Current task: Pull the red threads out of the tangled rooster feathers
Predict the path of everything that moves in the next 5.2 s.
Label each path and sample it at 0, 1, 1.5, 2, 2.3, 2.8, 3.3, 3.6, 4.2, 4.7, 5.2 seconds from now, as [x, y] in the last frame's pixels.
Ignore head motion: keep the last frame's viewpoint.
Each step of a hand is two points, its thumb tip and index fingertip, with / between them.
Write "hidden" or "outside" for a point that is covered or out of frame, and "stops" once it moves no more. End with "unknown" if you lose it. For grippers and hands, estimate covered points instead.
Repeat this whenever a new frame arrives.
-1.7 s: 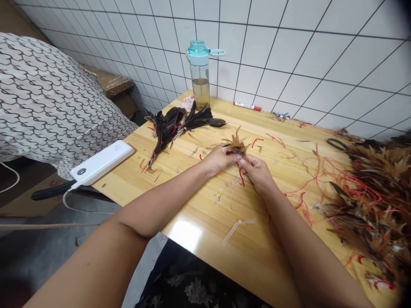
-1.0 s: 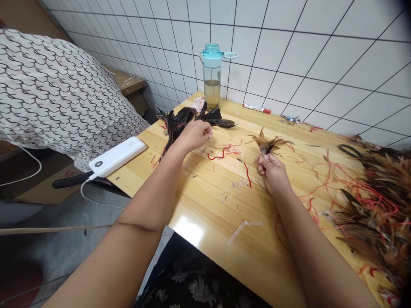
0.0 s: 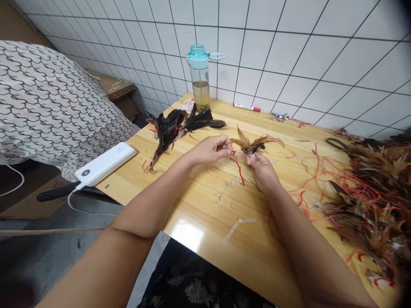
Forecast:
small bunch of brown rooster feathers: [250, 146] [258, 144] [259, 144] [258, 143] [250, 146] [247, 148] [246, 148] [250, 148] [291, 143] [283, 143] [278, 142]
left hand: [232, 153]/[232, 152] [220, 141]/[223, 143] [218, 165]/[222, 170] [235, 152]/[238, 150] [245, 152]/[238, 153] [247, 155]/[240, 154] [243, 157]/[243, 154] [242, 155]/[241, 148] [241, 142]/[244, 144] [236, 141]/[238, 143] [267, 149]/[266, 148]
right hand: [247, 153]/[248, 164] [252, 151]/[260, 158] [256, 148]/[260, 159] [255, 150]/[253, 159] [248, 153]/[245, 160] [245, 157]/[241, 161] [242, 158]/[242, 161] [245, 156]/[244, 162] [280, 146]/[281, 152] [277, 149]/[275, 154] [271, 148]/[268, 154]

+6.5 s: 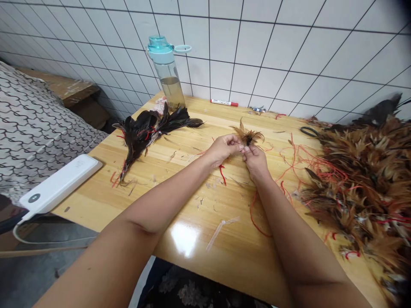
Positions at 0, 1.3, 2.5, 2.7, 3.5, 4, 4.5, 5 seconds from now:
small bunch of brown rooster feathers: [247, 138] [237, 138] [264, 135] [264, 134] [260, 134] [244, 138] [234, 142] [243, 142]
left hand: [246, 148]/[241, 146] [244, 150]/[239, 150] [235, 147]/[236, 149] [221, 135]/[223, 135] [225, 144]/[225, 144] [235, 150]/[239, 151] [241, 148]/[238, 145] [248, 157]/[247, 162]
right hand: [241, 145]/[243, 153] [237, 151]/[235, 156] [259, 139]/[261, 147] [259, 139]/[261, 148] [256, 140]/[258, 148] [243, 145]/[245, 154] [240, 149]/[241, 157] [253, 150]/[250, 152]

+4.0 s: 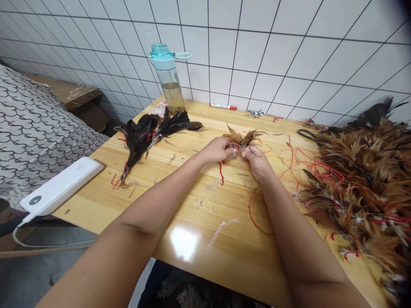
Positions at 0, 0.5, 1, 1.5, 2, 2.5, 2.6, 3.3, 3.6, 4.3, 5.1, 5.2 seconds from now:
small bunch of brown rooster feathers: [243, 140] [233, 144] [241, 144] [221, 159] [244, 143] [225, 158] [229, 152] [248, 139] [248, 138] [248, 137] stops
left hand: [234, 152]/[238, 153] [240, 150]/[237, 147] [247, 159]/[246, 163] [229, 143]/[230, 146] [248, 159]/[249, 163] [232, 147]/[232, 150] [235, 150]/[233, 151] [245, 155]/[247, 159] [242, 153]/[244, 158] [239, 147]/[239, 149] [243, 148]/[242, 145] [242, 149]/[242, 146]
right hand: [242, 146]/[243, 156] [239, 151]/[240, 159] [251, 152]/[248, 154] [234, 160]/[228, 165] [252, 149]/[248, 153] [236, 158]/[232, 163] [237, 152]/[238, 161] [243, 151]/[249, 152] [245, 155]/[242, 157] [241, 151]/[248, 152] [238, 151]/[241, 151] [237, 152]/[240, 152]

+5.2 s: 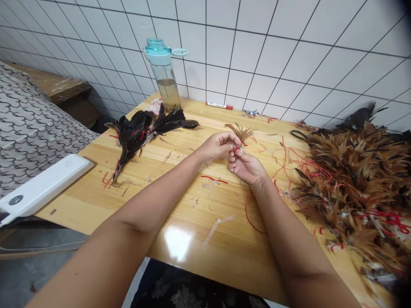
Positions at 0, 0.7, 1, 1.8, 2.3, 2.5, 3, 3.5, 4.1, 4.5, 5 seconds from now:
small bunch of brown rooster feathers: [241, 136] [237, 139] [239, 142] [238, 140] [237, 137] [236, 137] [233, 141] [238, 147] [234, 149] [233, 151] [236, 149]
left hand: [239, 148]/[238, 145] [233, 151]/[237, 152] [236, 151]/[235, 150] [231, 149]/[233, 144] [237, 147]/[236, 147] [238, 147]/[236, 147] [232, 152]/[232, 150] [230, 152]/[235, 151] [231, 149]/[235, 153] [232, 151]/[235, 153] [233, 148]/[235, 148]

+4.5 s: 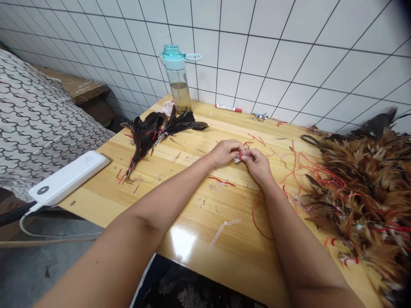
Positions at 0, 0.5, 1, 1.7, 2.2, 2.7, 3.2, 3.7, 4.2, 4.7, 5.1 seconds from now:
small bunch of brown rooster feathers: [241, 154] [245, 153] [247, 153] [244, 154] [246, 154] [244, 152] [247, 151] [246, 152] [246, 148] [248, 144] [249, 145]
left hand: [240, 154]/[243, 156] [241, 151]/[243, 151] [241, 152]/[242, 152] [244, 155]/[241, 155] [242, 160]/[240, 160] [242, 150]/[238, 150] [244, 154]/[242, 153] [244, 154]/[240, 153] [244, 150]/[239, 149] stops
right hand: [242, 156]/[241, 156] [245, 154]/[246, 156] [249, 153]/[250, 153] [244, 159]/[243, 159] [250, 157]/[248, 156] [248, 158]/[247, 157] [245, 159]/[243, 159] [246, 161]/[242, 161] [248, 157]/[245, 159] [250, 152]/[251, 147] [250, 153]/[250, 145]

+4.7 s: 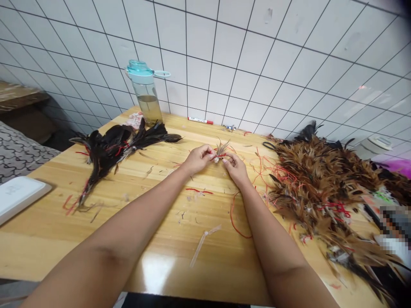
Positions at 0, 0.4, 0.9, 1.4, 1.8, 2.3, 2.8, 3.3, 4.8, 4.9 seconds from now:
small bunch of brown rooster feathers: [220, 152] [221, 152] [219, 158] [222, 160] [228, 155] [280, 131] [340, 160] [335, 205] hidden hidden
left hand: [214, 156]/[213, 157] [216, 157]/[214, 158] [213, 156]/[213, 157] [216, 157]/[214, 158] [218, 164]/[223, 166] [213, 160]/[218, 160] [210, 160]/[213, 161] [210, 162]/[211, 163] [126, 195]/[122, 178] [138, 199]/[130, 183]
right hand: [223, 159]/[223, 154] [223, 160]/[223, 153] [226, 164]/[221, 163] [225, 165]/[222, 166] [225, 157]/[228, 164] [268, 139]/[273, 150] [333, 163]/[342, 176] [338, 212]/[344, 220] [267, 213]/[270, 193] [266, 211]/[270, 191]

